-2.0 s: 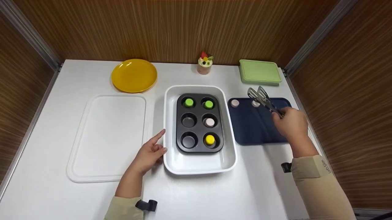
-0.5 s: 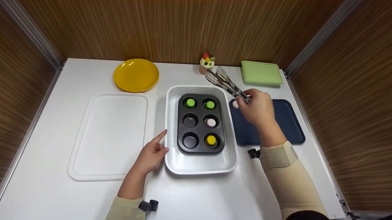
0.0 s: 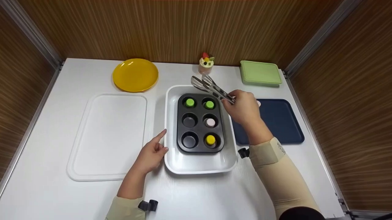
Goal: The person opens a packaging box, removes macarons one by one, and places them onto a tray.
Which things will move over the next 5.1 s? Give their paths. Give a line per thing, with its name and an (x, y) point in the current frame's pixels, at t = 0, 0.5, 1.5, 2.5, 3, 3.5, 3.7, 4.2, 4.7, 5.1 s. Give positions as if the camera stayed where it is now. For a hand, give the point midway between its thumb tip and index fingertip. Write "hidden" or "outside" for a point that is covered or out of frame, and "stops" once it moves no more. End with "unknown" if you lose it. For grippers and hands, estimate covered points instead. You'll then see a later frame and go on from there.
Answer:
metal tongs: (213, 89) (205, 95) (201, 103) (200, 105) (200, 105) (202, 102) (204, 100) (213, 97) (227, 95) (238, 92)
green macaron: (190, 102) (190, 102) (190, 102) (190, 102) (190, 102) (191, 98) (193, 95) (201, 91) (214, 88) (226, 86)
right hand: (230, 97) (221, 102) (219, 109) (215, 111) (214, 112) (218, 110) (220, 109) (228, 107) (240, 104) (253, 102)

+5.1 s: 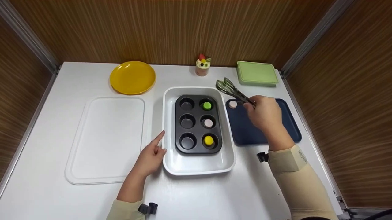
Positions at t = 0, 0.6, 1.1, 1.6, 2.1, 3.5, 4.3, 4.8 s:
metal tongs: (235, 92) (259, 92) (276, 94) (282, 99) (282, 104) (283, 109) (268, 105) (250, 114)
green macaron: (222, 86) (247, 84) (265, 87) (273, 93) (274, 99) (273, 103) stops
right hand: (250, 102) (273, 101) (288, 102) (294, 109) (295, 113) (296, 118) (283, 115) (267, 125)

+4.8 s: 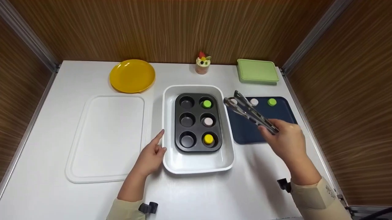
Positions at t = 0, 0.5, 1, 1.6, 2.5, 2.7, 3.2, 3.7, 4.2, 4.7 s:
metal tongs: (251, 112) (237, 129) (230, 138) (228, 143) (225, 145) (226, 144) (233, 139) (247, 135) (259, 136) (264, 138)
yellow macaron: (208, 139) (208, 139) (208, 139) (208, 139) (207, 137) (207, 136) (212, 127) (224, 122) (236, 120) (244, 124)
right hand: (268, 123) (254, 137) (248, 146) (246, 151) (245, 155) (246, 155) (251, 147) (263, 145) (275, 145) (280, 149)

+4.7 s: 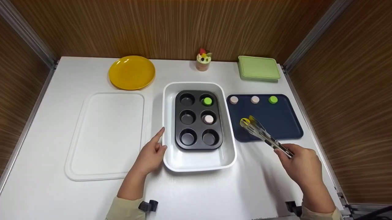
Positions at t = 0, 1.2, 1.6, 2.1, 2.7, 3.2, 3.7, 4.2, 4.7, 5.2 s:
metal tongs: (265, 136) (263, 142) (262, 143) (257, 134) (233, 123) (224, 123) (222, 123) (220, 123) (222, 122) (225, 118)
yellow macaron: (245, 122) (243, 130) stops
pink macaron: (208, 119) (208, 119) (208, 119) (208, 119) (208, 119) (208, 119) (208, 119) (209, 118) (209, 116) (211, 111)
right hand: (281, 147) (276, 152) (277, 152) (272, 144) (251, 132) (241, 131) (238, 133) (236, 133) (237, 132) (242, 128)

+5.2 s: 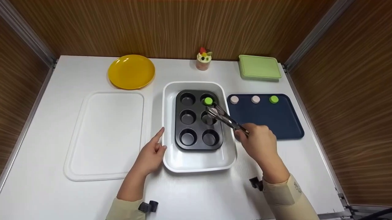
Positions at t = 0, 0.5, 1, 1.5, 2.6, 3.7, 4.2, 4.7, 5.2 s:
metal tongs: (226, 119) (241, 117) (255, 116) (267, 123) (281, 140) (280, 120) (258, 102) (235, 96) (221, 100)
pink macaron: (212, 111) (226, 109) (240, 106) (253, 112) (266, 130) (263, 132) stops
right hand: (242, 129) (255, 126) (270, 127) (283, 134) (293, 150) (295, 132) (273, 113) (251, 106) (239, 110)

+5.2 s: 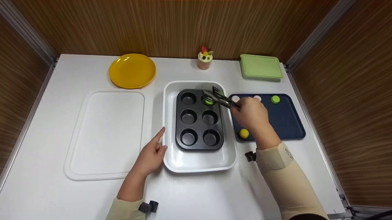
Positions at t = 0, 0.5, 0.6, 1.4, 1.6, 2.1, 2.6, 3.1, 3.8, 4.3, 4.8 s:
metal tongs: (222, 100) (221, 102) (221, 102) (220, 102) (220, 101) (229, 99) (246, 100) (270, 106) (291, 116) (298, 124) (301, 136)
green macaron: (209, 101) (209, 101) (209, 101) (208, 97) (208, 95) (216, 92) (234, 90) (256, 94) (279, 101) (286, 110) (289, 123)
right hand: (240, 110) (238, 110) (236, 110) (234, 110) (235, 109) (243, 108) (262, 110) (285, 117) (306, 127) (312, 135) (313, 147)

